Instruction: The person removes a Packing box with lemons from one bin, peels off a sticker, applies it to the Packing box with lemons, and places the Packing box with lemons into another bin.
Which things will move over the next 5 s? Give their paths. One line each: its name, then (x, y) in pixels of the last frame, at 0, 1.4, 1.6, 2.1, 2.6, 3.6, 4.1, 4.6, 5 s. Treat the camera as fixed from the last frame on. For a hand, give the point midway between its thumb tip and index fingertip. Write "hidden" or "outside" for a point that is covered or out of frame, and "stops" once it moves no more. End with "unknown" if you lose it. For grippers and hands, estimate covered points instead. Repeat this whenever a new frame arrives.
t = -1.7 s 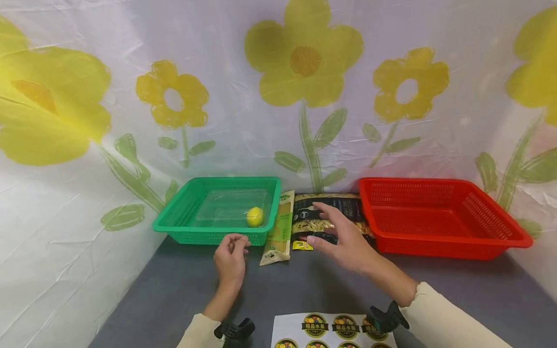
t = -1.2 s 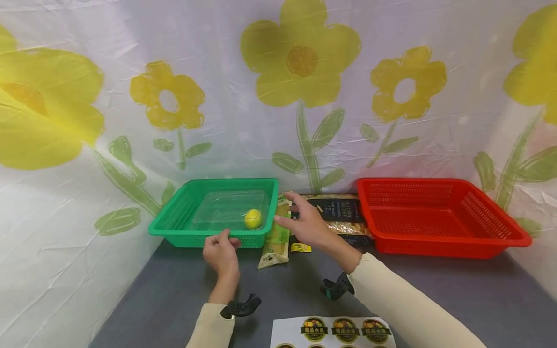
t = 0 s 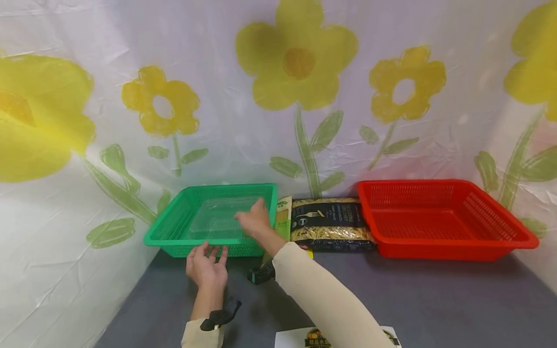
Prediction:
clear plastic box with a lemon: (225, 217) (208, 211) (210, 210) (225, 199) (253, 195) (319, 244) (330, 260) (337, 273) (337, 275)
right hand: (244, 204) (243, 204) (245, 201) (261, 193) (295, 190) (358, 236) (369, 255) (372, 265) (372, 269)

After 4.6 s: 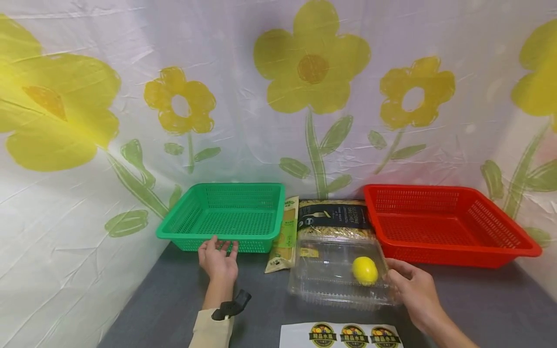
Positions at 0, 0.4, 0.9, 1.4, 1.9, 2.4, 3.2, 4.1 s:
left hand: (208, 237) (209, 237) (218, 237) (231, 242) (249, 254) (282, 293) (297, 330) (298, 329)
right hand: (376, 265) (376, 269) (379, 270) (377, 273) (380, 269) (374, 281) (325, 327) (315, 331)

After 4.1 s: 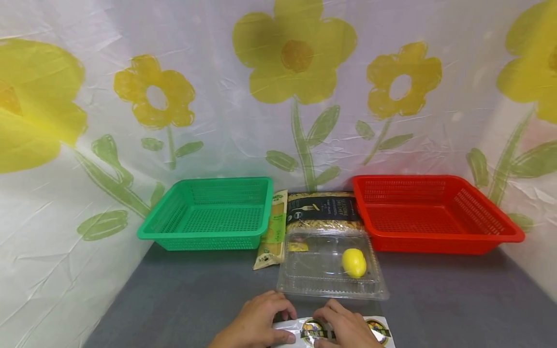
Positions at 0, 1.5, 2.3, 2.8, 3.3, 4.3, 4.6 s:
round black and gold sticker: (313, 332) (311, 335) (317, 325) (320, 309) (318, 285) (326, 253) (328, 252)
left hand: (288, 327) (288, 327) (287, 324) (289, 315) (299, 284) (309, 253) (311, 251)
right hand: (306, 328) (310, 325) (315, 315) (316, 300) (313, 276) (322, 248) (324, 245)

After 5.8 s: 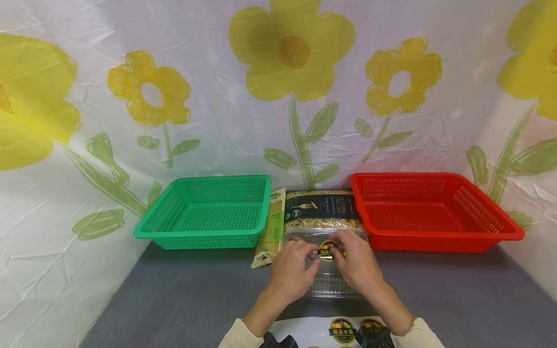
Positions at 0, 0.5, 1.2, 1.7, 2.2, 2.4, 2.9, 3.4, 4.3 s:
left hand: (312, 254) (312, 254) (311, 253) (311, 256) (311, 256) (310, 259) (308, 255) (287, 242) (280, 244)
right hand: (323, 244) (324, 245) (320, 252) (321, 245) (330, 234) (335, 230) (344, 226) (373, 212) (461, 220)

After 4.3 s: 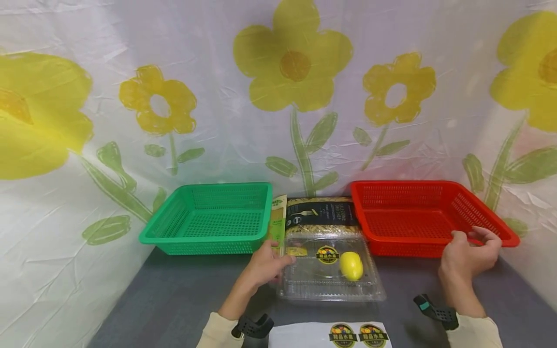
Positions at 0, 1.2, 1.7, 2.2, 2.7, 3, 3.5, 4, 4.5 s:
clear plastic box with a lemon: (330, 267) (328, 266) (325, 259) (325, 232) (350, 208) (365, 202) (404, 197) (417, 205) (410, 213)
round black and gold sticker: (327, 254) (326, 254) (324, 249) (323, 221) (346, 196) (363, 188) (399, 180) (416, 194) (411, 207)
left hand: (281, 249) (281, 254) (278, 244) (274, 220) (301, 201) (317, 196) (353, 189) (372, 200) (371, 204)
right hand: (457, 226) (456, 238) stops

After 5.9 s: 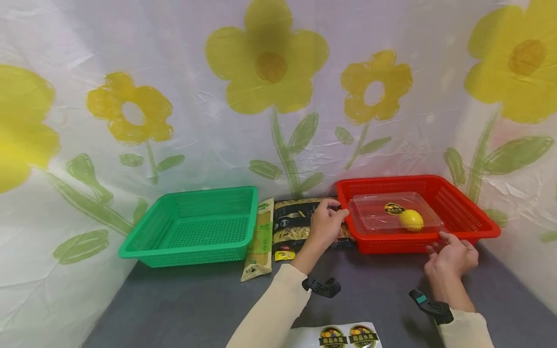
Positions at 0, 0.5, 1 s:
left hand: (337, 206) (325, 218) (293, 233)
right hand: (443, 234) (454, 232) (434, 214)

